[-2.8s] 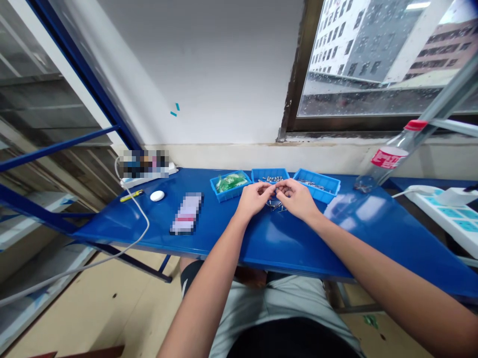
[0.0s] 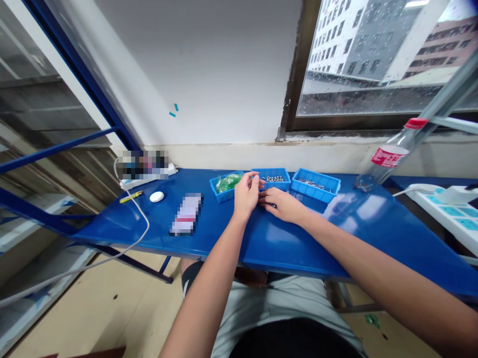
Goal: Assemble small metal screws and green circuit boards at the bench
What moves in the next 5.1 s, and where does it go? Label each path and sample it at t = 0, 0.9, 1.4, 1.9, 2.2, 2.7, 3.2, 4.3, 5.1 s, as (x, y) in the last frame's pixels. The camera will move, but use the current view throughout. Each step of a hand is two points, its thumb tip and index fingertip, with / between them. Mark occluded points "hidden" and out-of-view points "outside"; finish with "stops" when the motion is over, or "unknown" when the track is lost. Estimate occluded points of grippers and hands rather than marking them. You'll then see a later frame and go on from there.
left hand: (259, 176)/(260, 175) (258, 177)/(261, 176) (269, 182)/(272, 187) (274, 190)/(267, 185) (272, 187)/(265, 179) (274, 187)/(273, 185) (274, 185)/(271, 184) (259, 183)/(265, 179) (258, 183)/(265, 179)
right hand: (264, 206)/(255, 206) (271, 193)/(264, 188) (272, 192)/(269, 189) (274, 188)/(272, 185) (274, 189)/(271, 188) (272, 190)/(270, 190) (271, 191)/(269, 190) (274, 181)/(274, 185) (273, 194)/(261, 191)

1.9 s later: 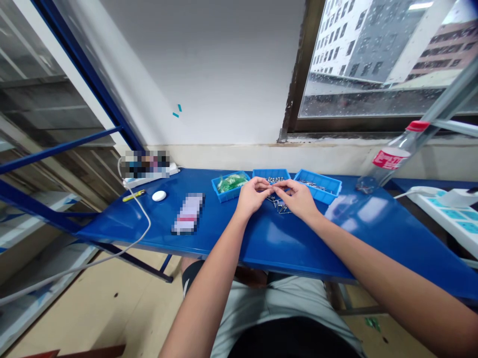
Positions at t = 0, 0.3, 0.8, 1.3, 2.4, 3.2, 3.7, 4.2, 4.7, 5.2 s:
left hand: (276, 190)/(268, 185) (273, 188)/(267, 180) (275, 188)/(274, 186) (275, 186)/(273, 184) (260, 183)/(267, 179) (260, 184)/(266, 179) (259, 183)/(265, 179) (260, 184)/(266, 181) (262, 188)/(269, 182) (269, 192)/(271, 184)
right hand: (275, 189)/(273, 185) (275, 189)/(272, 188) (274, 191)/(272, 190) (273, 191)/(270, 190) (275, 182)/(275, 185) (274, 195)/(263, 191) (269, 196)/(264, 195) (275, 194)/(267, 190) (276, 194)/(270, 192) (273, 190)/(275, 187)

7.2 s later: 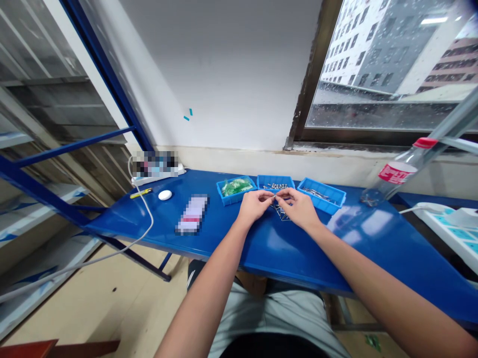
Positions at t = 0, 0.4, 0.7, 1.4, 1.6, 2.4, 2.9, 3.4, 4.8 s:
small metal screw: (275, 196) (275, 197) (275, 197) (274, 198) (274, 198) (275, 197) (275, 196) (284, 187) hidden
left hand: (273, 200)/(275, 197) (272, 201)/(274, 197) (275, 197)/(275, 199) (273, 202)/(275, 198) (271, 202)/(275, 198) (274, 200)/(276, 198) (274, 200)/(273, 191) (273, 196)/(272, 191) (265, 189)/(267, 187)
right hand: (278, 198)/(276, 197) (278, 203)/(275, 198) (279, 201)/(276, 197) (277, 199)/(275, 198) (278, 201)/(276, 199) (279, 200)/(275, 198) (277, 200)/(278, 196) (286, 192)/(283, 187) (275, 207)/(267, 207)

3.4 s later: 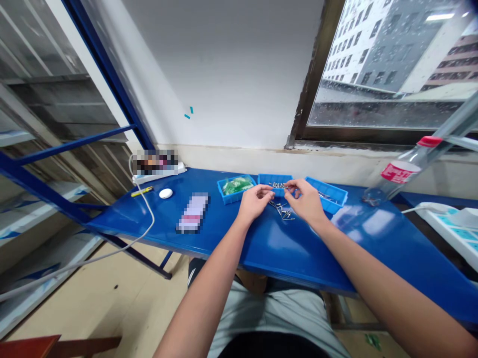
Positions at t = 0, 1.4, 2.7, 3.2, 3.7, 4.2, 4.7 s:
left hand: (274, 195)/(273, 190) (266, 188)/(268, 186) (274, 192)/(275, 191) (278, 192)/(281, 190) (275, 198)/(274, 180) (278, 202)/(278, 187) (279, 197)/(274, 182)
right hand: (287, 191)/(285, 186) (276, 205)/(268, 206) (277, 197)/(277, 192) (282, 195)/(279, 189) (277, 200)/(276, 194) (282, 197)/(279, 195) (278, 200)/(276, 201)

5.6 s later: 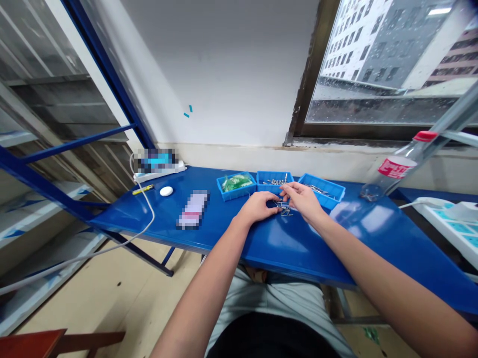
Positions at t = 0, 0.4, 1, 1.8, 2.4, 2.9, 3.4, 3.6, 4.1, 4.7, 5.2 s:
small metal screw: hidden (275, 201) (274, 192) (278, 191) (275, 193) (278, 191) (275, 191) (276, 191) (279, 191) hidden hidden
left hand: (281, 210)/(283, 202) (273, 204)/(279, 200) (272, 196)/(274, 188) (277, 193)/(278, 190) (275, 197)/(270, 188) (277, 191)/(276, 187) (276, 190)/(271, 191) (277, 191)/(276, 190) (279, 192)/(282, 189) (280, 207)/(283, 200) (274, 198)/(277, 192)
right hand: (281, 186)/(280, 190) (293, 179)/(291, 185) (279, 193)/(277, 192) (276, 197)/(276, 194) (277, 192)/(276, 193) (277, 193)/(273, 195) (275, 195)/(272, 197) (275, 195)/(271, 194) (276, 194)/(275, 193) (305, 176)/(298, 181) (283, 185)/(283, 187)

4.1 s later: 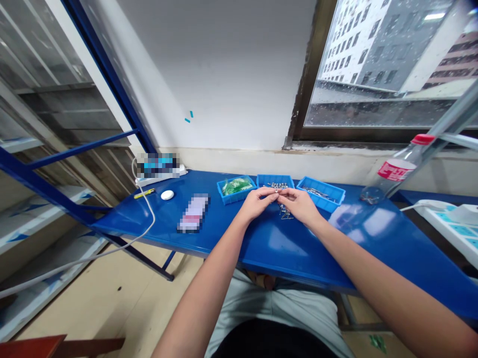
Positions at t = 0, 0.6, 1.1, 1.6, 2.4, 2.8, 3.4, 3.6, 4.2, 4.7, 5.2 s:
left hand: (279, 195)/(281, 192) (281, 210)/(284, 203) (274, 201)/(277, 195) (274, 201)/(276, 192) (277, 198)/(280, 197) (274, 202)/(278, 197) (276, 197)/(279, 198) (274, 198)/(279, 198) (274, 198)/(277, 191) (273, 194)/(270, 188) (271, 191)/(267, 185)
right hand: (276, 197)/(275, 196) (305, 179)/(297, 184) (283, 188)/(283, 190) (279, 199)/(277, 196) (280, 200)/(276, 196) (278, 198)/(277, 197) (280, 200)/(277, 197) (279, 199)/(275, 196) (278, 198)/(278, 195) (278, 195)/(278, 192) (280, 195)/(279, 191)

